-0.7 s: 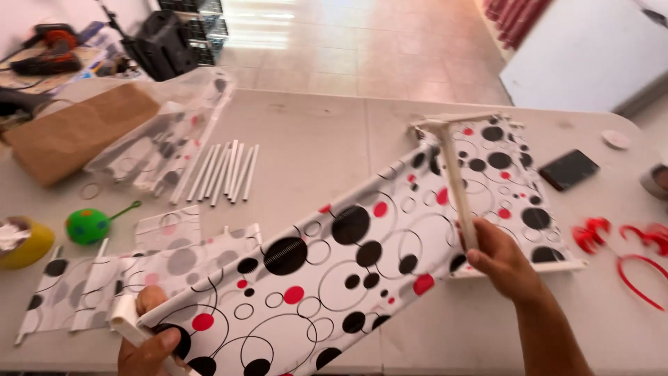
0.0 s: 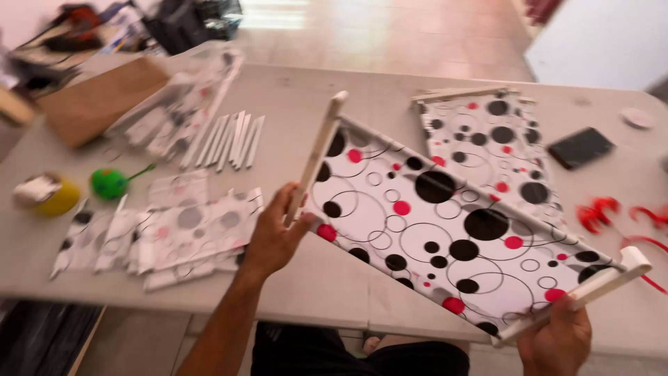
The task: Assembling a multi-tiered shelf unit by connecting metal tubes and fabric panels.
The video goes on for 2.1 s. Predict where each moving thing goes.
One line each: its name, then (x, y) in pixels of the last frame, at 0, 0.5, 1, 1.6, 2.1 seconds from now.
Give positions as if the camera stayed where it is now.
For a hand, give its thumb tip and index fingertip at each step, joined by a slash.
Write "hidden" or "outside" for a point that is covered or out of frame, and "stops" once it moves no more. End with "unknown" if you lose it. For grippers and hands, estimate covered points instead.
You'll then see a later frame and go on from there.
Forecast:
polka-dot fabric shelf tier with plastic end brackets: (451, 228) (440, 251) (432, 253) (422, 238) (406, 205)
left hand: (313, 216)/(302, 187) (309, 273)/(301, 254) (308, 282)/(292, 283) (304, 248)/(288, 212) (322, 310)/(321, 280)

